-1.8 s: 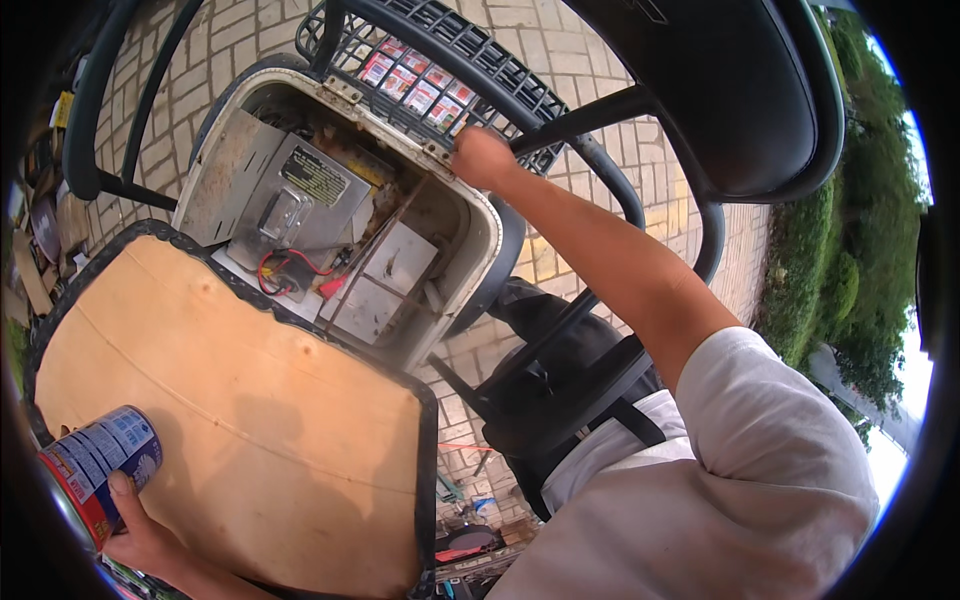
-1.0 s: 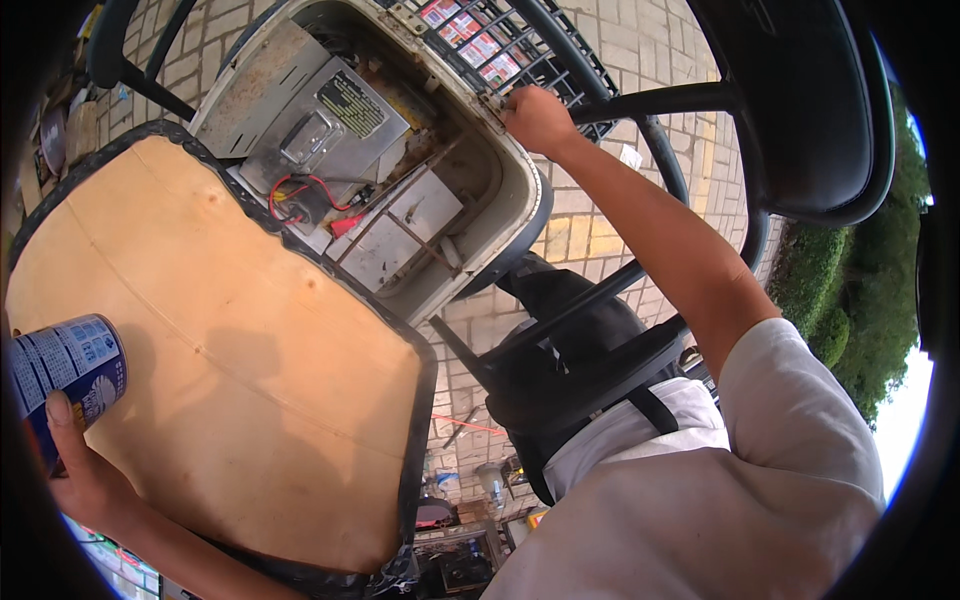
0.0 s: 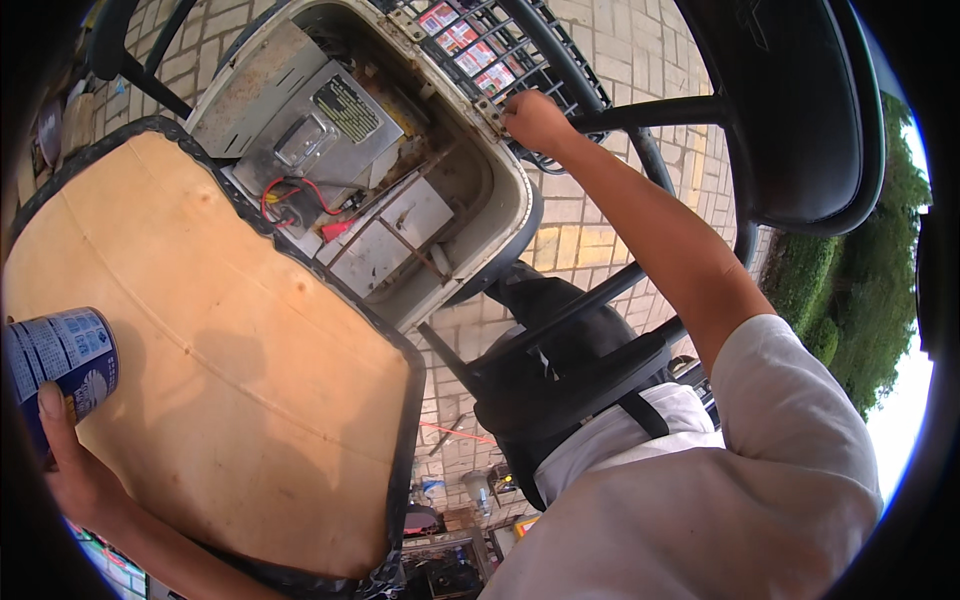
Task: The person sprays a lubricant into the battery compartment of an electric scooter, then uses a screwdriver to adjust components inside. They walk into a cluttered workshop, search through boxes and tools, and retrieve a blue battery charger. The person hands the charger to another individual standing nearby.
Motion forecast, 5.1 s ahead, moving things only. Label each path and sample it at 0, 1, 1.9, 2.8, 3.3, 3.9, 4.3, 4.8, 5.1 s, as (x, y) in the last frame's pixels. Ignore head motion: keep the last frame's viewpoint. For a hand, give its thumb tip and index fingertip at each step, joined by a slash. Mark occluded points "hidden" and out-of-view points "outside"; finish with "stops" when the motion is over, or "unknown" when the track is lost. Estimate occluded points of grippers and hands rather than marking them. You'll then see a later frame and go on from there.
blue and red spray can: (57, 372) (59, 380) (45, 379) hidden (435, 583) (438, 589) outside outside outside
left hand: (46, 386)/(32, 377) (61, 389)/(34, 384) (59, 380)/(28, 358) outside (445, 570)/(428, 575) (436, 582)/(437, 584) (382, 597)/outside outside (387, 591)/(397, 590)
right hand: (507, 120)/(512, 122) (419, 20)/(434, 30) (418, 17)/(430, 30) (505, 492)/(485, 456) outside outside outside outside outside

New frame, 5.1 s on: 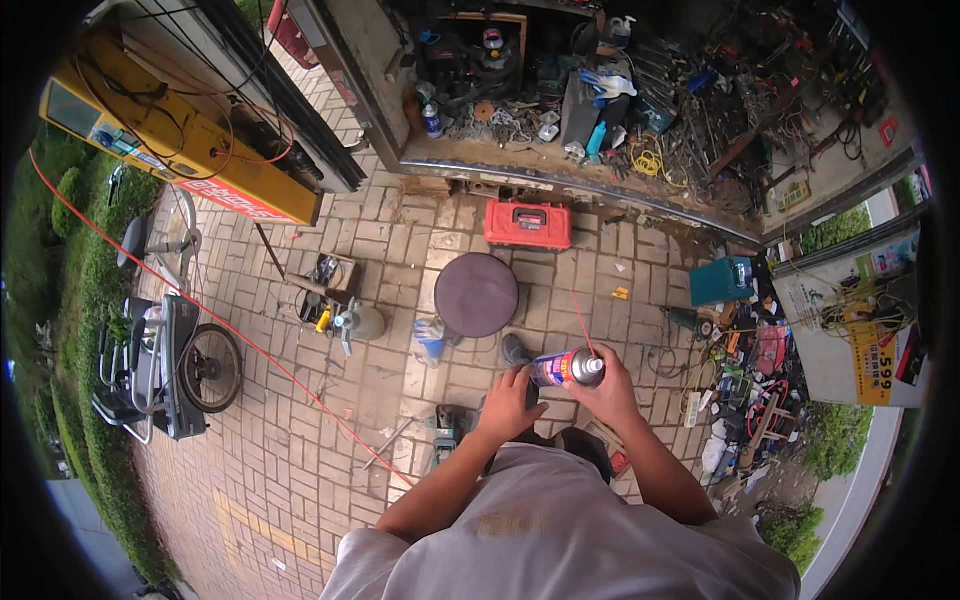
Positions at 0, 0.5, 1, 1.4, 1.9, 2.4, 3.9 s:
blue and red spray can: (567, 369) (456, 132) (408, 133) stops
left hand: (544, 406)/(529, 365) (460, 441)/(447, 448) (505, 357)/(503, 373) (498, 334)/(496, 348) (512, 294)/(504, 300) (606, 353)/(606, 359) (683, 270)/(674, 281)
right hand: (567, 385)/(594, 346) (456, 144)/(472, 121) (402, 142)/(415, 128) (446, 180)/(449, 172) (689, 241)/(693, 245) (704, 192)/(704, 197) (662, 180)/(665, 190)

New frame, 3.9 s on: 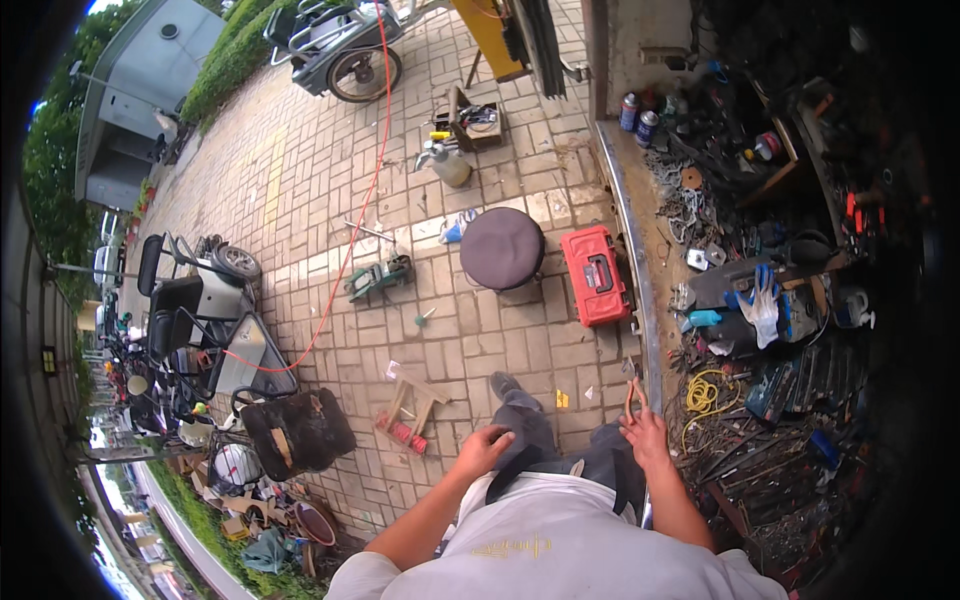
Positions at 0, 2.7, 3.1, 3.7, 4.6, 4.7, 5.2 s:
orange-handled pliers: (634, 391) (194, 188) (165, 247) (196, 275) stops
right hand: (649, 409)/(638, 415) (196, 191)/(199, 189) (165, 239)/(167, 237) (195, 275)/(197, 275) stops

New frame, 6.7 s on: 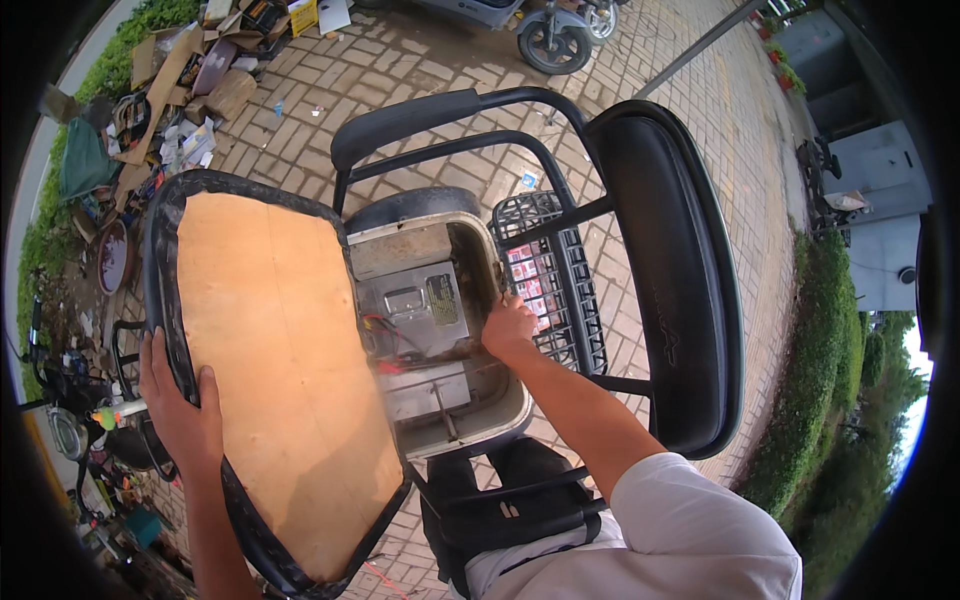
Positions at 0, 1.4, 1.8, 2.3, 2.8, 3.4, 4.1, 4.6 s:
orange-handled pliers: (507, 295) (536, 292) (513, 297) (542, 293) (513, 298) (540, 297) (529, 297) (523, 283)
right hand: (495, 320)/(508, 298) (535, 317)/(544, 314) (514, 315)/(522, 301) (542, 315)/(545, 304) (516, 327)/(516, 295) (534, 316)/(542, 315) (533, 308)/(535, 301) (534, 305)/(534, 301)

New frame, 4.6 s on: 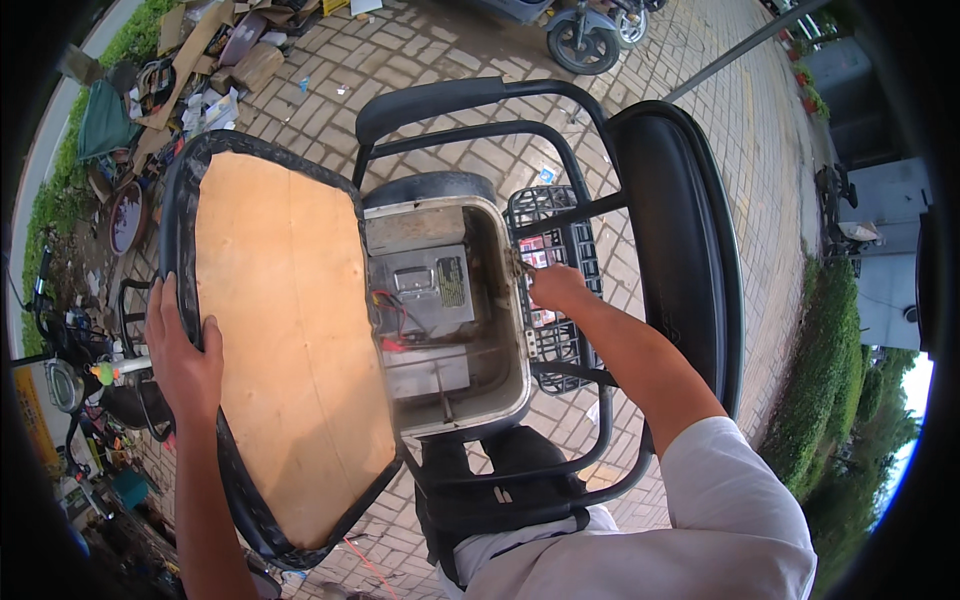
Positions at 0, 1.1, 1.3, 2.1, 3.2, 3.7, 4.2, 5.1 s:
orange-handled pliers: (530, 270) (536, 278) (536, 275) (539, 275) hidden (518, 321) (511, 312) (514, 309)
right hand: (538, 292)/(539, 289) (529, 284)/(540, 288) (531, 282)/(543, 288) (534, 282)/(552, 288) (514, 303)/(518, 302) (509, 326)/(507, 334) (498, 322)/(495, 330) (516, 312)/(510, 324)

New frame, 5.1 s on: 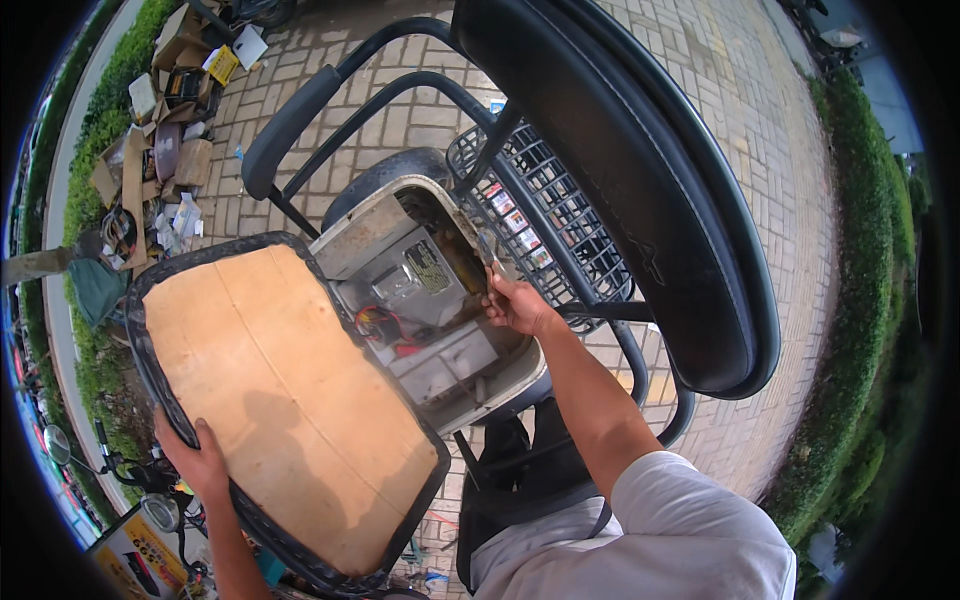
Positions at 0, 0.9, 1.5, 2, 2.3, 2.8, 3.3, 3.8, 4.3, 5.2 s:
orange-handled pliers: (490, 271) (499, 276) (476, 276) (475, 280) (490, 268) (479, 277) (488, 268) (483, 277) (559, 311) (539, 336)
right hand: (495, 274)/(493, 290) (503, 265)/(507, 287) (478, 279)/(477, 295) (462, 284)/(465, 296) (485, 275)/(486, 292) (464, 289)/(467, 298) (477, 278)/(479, 295) (477, 288)/(485, 302) (559, 324)/(570, 327) (541, 347)/(540, 338)

